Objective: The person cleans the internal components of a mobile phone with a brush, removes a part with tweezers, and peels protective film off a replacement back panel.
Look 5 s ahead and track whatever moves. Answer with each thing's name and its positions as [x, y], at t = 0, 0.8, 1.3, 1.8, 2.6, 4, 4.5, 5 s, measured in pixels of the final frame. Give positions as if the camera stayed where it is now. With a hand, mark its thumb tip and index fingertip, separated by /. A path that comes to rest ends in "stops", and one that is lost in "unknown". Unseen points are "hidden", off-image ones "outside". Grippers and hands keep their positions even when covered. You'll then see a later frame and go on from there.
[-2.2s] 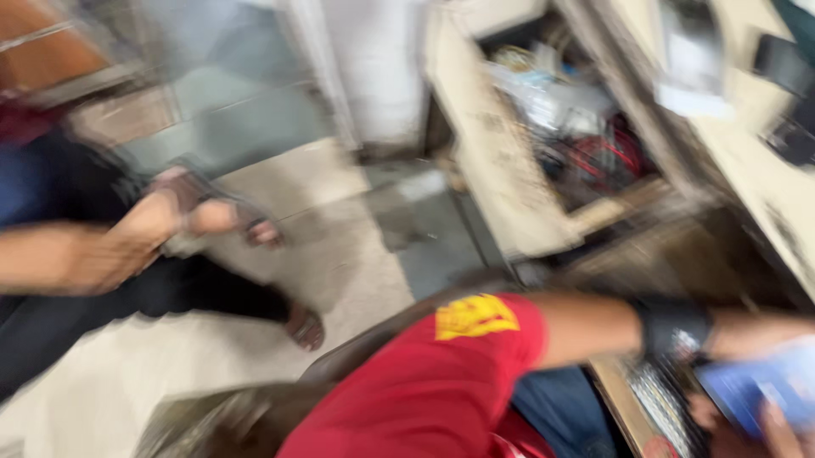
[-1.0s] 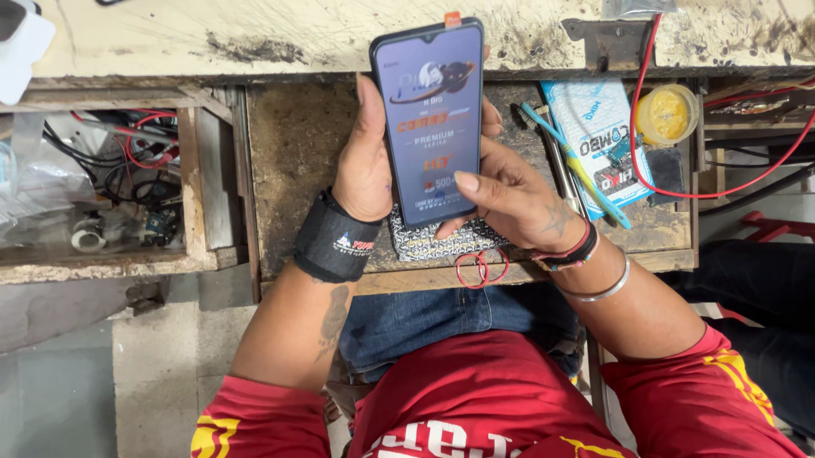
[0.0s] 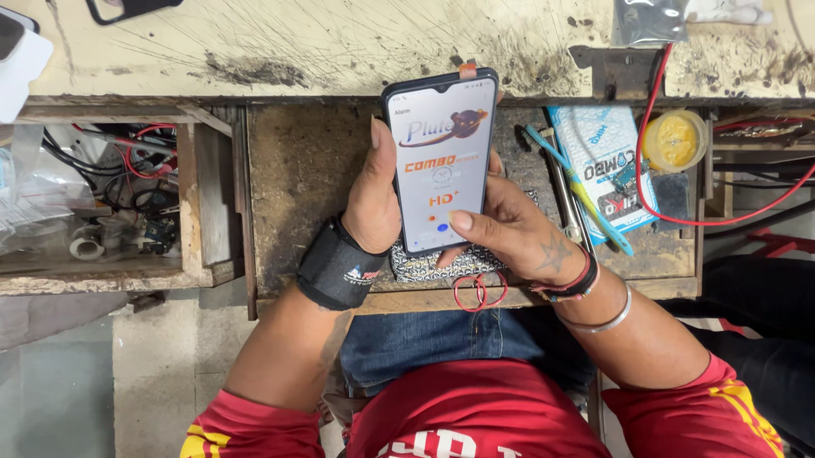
smartphone with open back: [442, 163] [433, 158] [500, 203] [469, 227] [417, 201] stops
dark phone back panel: [132, 8] [132, 8] hidden hidden hidden [528, 228] [518, 216] [522, 211]
small black camera lens cover: hidden outside hidden hidden hidden [507, 257] [505, 239] [503, 253]
left hand: [360, 122]/[468, 103] [439, 139]/[463, 74] [340, 114]/[396, 93] [376, 117]/[408, 96] outside [468, 302]/[503, 269] [467, 283]/[495, 250] [468, 269]/[487, 246]
right hand: [456, 214]/[423, 190] [450, 217]/[438, 203] [537, 218]/[522, 189] [508, 260]/[487, 207] [480, 272]/[502, 207] [569, 249]/[544, 231] [563, 245]/[547, 224] [559, 244]/[547, 225]

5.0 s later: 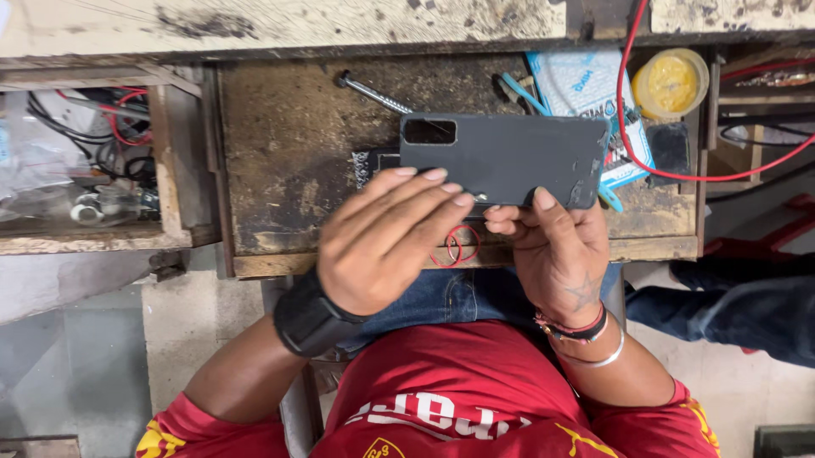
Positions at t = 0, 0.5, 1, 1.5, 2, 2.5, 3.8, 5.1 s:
dark phone back panel: [504, 160] [521, 162] [526, 174] [494, 171] [458, 174] [433, 196] [393, 198] [397, 266]
small black camera lens cover: [476, 197] [402, 116] [324, 30] outside stops
left hand: [444, 217]/[460, 190] [210, 56]/[206, 40] [461, 199]/[446, 158] [439, 207]/[437, 170] [469, 207]/[479, 184] [496, 212]/[494, 195] [429, 205]/[436, 203] [451, 291]/[463, 274]
right hand: [549, 196]/[537, 177] [565, 199]/[551, 185] [561, 207]/[541, 194] [579, 207]/[564, 201] [556, 207]/[539, 187] [535, 208]/[526, 186] [472, 223]/[466, 206] [483, 283]/[490, 275]

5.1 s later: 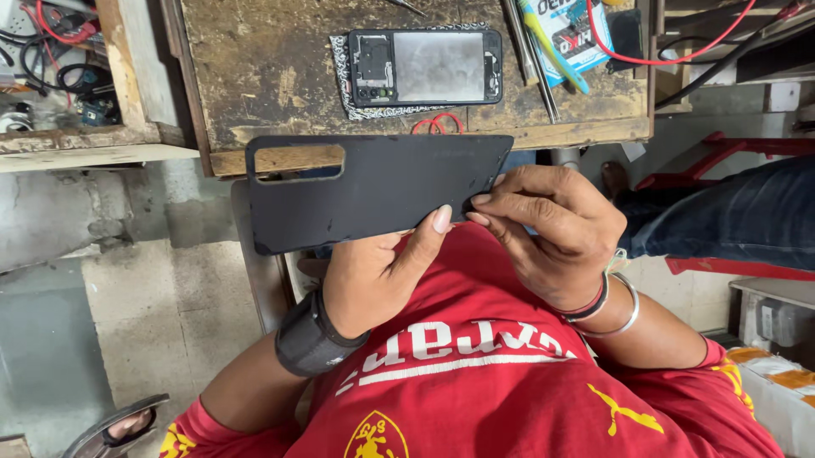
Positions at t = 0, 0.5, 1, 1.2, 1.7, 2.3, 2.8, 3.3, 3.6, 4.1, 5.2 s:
dark phone back panel: [376, 191] [378, 203] [382, 202] [383, 205] [380, 200] [381, 204] [364, 58] outside outside outside outside
left hand: [443, 212]/[455, 194] [449, 221]/[459, 211] [458, 219]/[467, 210] [458, 220]/[467, 213] [458, 216]/[467, 201] [454, 218]/[465, 194] [460, 87]/[470, 66] outside outside outside outside
right hand: [474, 209]/[486, 194] [481, 209]/[489, 202] [491, 208]/[497, 203] [495, 210]/[498, 206] [498, 209]/[493, 205] [499, 206]/[494, 204] [497, 92]/[510, 87] outside outside outside outside

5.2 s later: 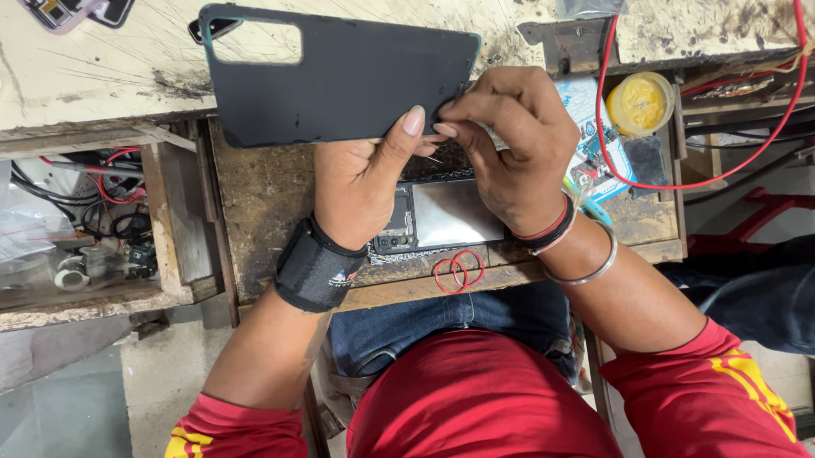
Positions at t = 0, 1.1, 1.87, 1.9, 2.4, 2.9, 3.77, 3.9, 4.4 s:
dark phone back panel: [337, 78] [325, 72] [373, 76] [375, 76] [385, 77] [341, 77] [373, 82] [377, 84] [391, 86]
left hand: [416, 111]/[435, 113] [405, 105]/[421, 110] [423, 111]/[411, 135] [424, 111]/[409, 139] [424, 111]/[402, 143] [409, 99]/[409, 109] [425, 110]/[419, 133] [424, 109]/[405, 141] [421, 108]/[400, 140]
right hand: [446, 119]/[456, 108] [460, 115]/[470, 111] [448, 133]/[439, 113] [448, 132]/[439, 114] [451, 137]/[446, 130] [439, 122]/[448, 111] [437, 123]/[451, 118] [436, 127]/[451, 122] [432, 133]/[447, 125]

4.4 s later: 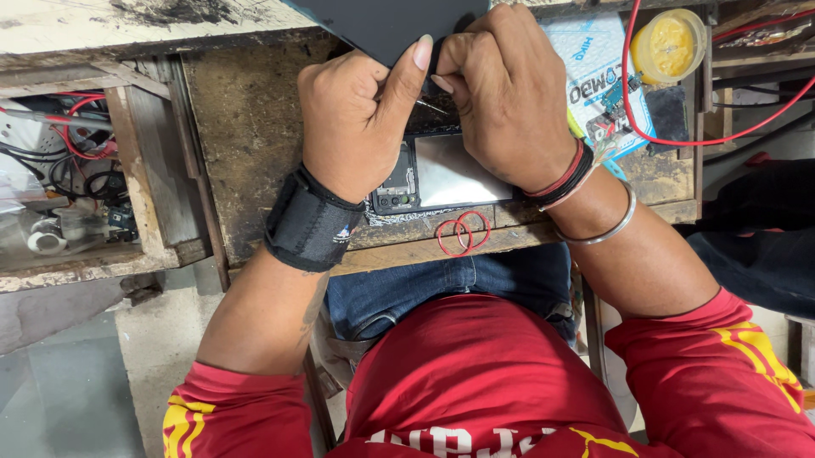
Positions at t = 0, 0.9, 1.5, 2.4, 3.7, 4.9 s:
dark phone back panel: [388, 15] [359, 10] [333, 10] outside outside outside
left hand: [425, 42]/[400, 85] [426, 43]/[424, 67] [397, 29]/[396, 54] [365, 7]/[391, 22] [416, 26]/[423, 45] [419, 26]/[426, 39]
right hand: [437, 75]/[456, 65] [430, 70]/[451, 60] [426, 111]/[438, 98] [478, 27]/[481, 14] [477, 23]/outside [481, 25]/outside

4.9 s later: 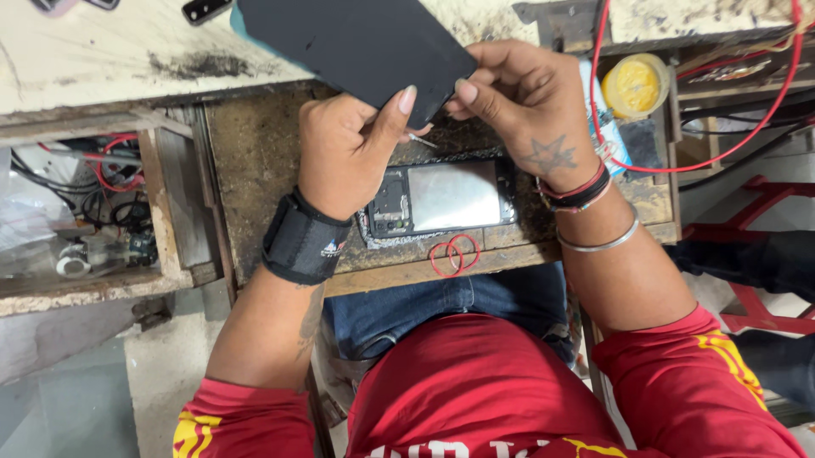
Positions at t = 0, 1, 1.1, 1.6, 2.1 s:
dark phone back panel: [354, 45] [348, 33] [351, 35] outside outside
left hand: [410, 91]/[417, 100] [410, 91]/[417, 98] [411, 91]/[418, 98] [399, 79]/[408, 100] [358, 96]/[370, 118]
right hand: [463, 87]/[460, 59] [468, 85]/[458, 44] [468, 86]/[459, 45] [548, 20]/[550, 1] [544, 49]/outside

